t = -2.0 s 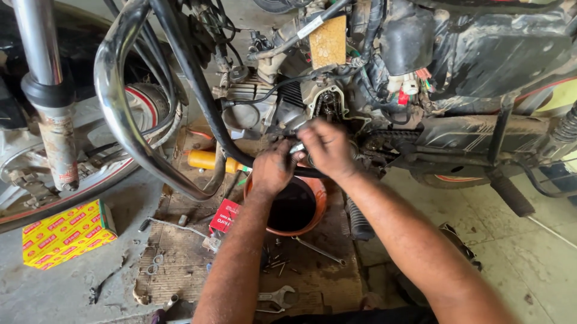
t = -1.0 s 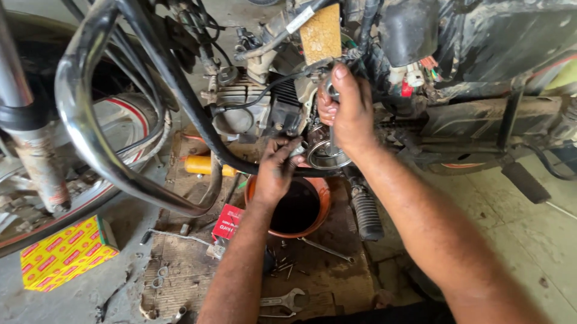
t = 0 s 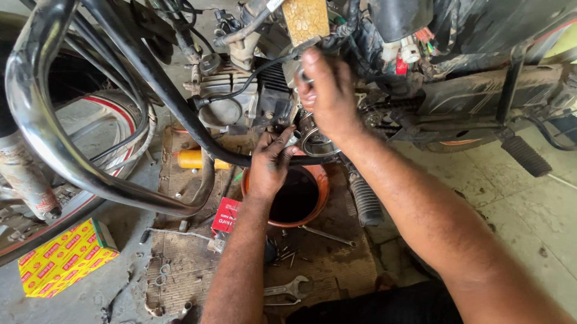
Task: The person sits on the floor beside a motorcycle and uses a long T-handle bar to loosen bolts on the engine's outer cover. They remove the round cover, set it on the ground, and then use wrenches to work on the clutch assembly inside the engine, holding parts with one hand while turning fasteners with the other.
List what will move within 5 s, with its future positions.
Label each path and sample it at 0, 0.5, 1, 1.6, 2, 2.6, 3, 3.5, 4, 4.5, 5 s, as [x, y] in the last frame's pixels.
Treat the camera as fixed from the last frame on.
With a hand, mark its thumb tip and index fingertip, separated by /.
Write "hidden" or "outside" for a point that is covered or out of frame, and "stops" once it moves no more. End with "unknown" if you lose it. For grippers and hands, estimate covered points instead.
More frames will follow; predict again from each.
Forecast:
right hand: [312, 56]/[307, 88] [280, 78]/[290, 109] [278, 79]/[285, 109] [286, 76]/[297, 106] [286, 75]/[295, 107] [312, 62]/[308, 93] [321, 57]/[314, 90] [285, 79]/[293, 110] [282, 73]/[288, 105] [287, 72]/[295, 104] [282, 76]/[293, 109]

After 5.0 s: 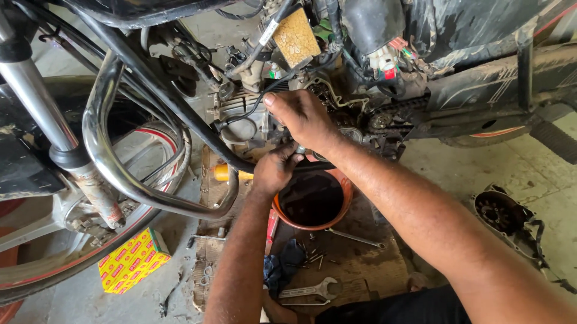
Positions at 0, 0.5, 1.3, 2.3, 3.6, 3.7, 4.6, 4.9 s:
long steel ring spanner: hidden hidden hidden [287, 126] [299, 131] [299, 131] [285, 132] [285, 142]
left hand: [302, 158]/[301, 140] [302, 158]/[301, 141] [304, 159]/[303, 139] [302, 158]/[302, 139] [300, 159]/[300, 140] [300, 160]/[299, 140] [298, 158]/[296, 143] [293, 166]/[293, 149]
right hand: [270, 97]/[287, 121] [269, 99]/[287, 123] [271, 96]/[288, 121] [252, 87]/[250, 117] [281, 27]/[268, 61] outside/[282, 28] [246, 89]/[254, 110] [222, 138]/[246, 150]

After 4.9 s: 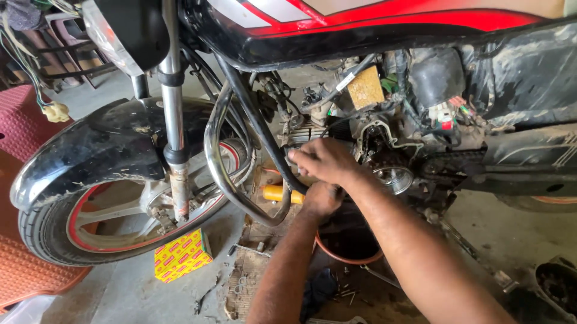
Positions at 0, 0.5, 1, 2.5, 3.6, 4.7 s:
long steel ring spanner: [338, 168] [347, 175] [348, 180] [414, 160] [398, 149] [423, 163]
left hand: [342, 192]/[344, 176] [347, 194]/[344, 173] [317, 177]/[317, 182] [348, 191]/[349, 175] [352, 187]/[356, 170] [351, 191]/[352, 174]
right hand: [290, 155]/[306, 169] [283, 169]/[302, 169] [271, 181]/[297, 180] [464, 120]/[427, 139] [405, 122]/[391, 141] [481, 129]/[439, 145]

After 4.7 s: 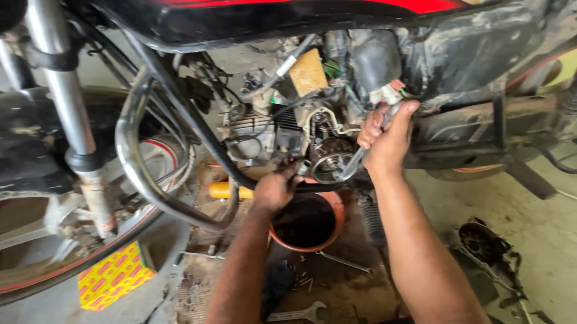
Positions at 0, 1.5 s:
long steel ring spanner: [368, 144] [388, 158]
right hand: [420, 105]/[382, 125] [469, 150]/[425, 149]

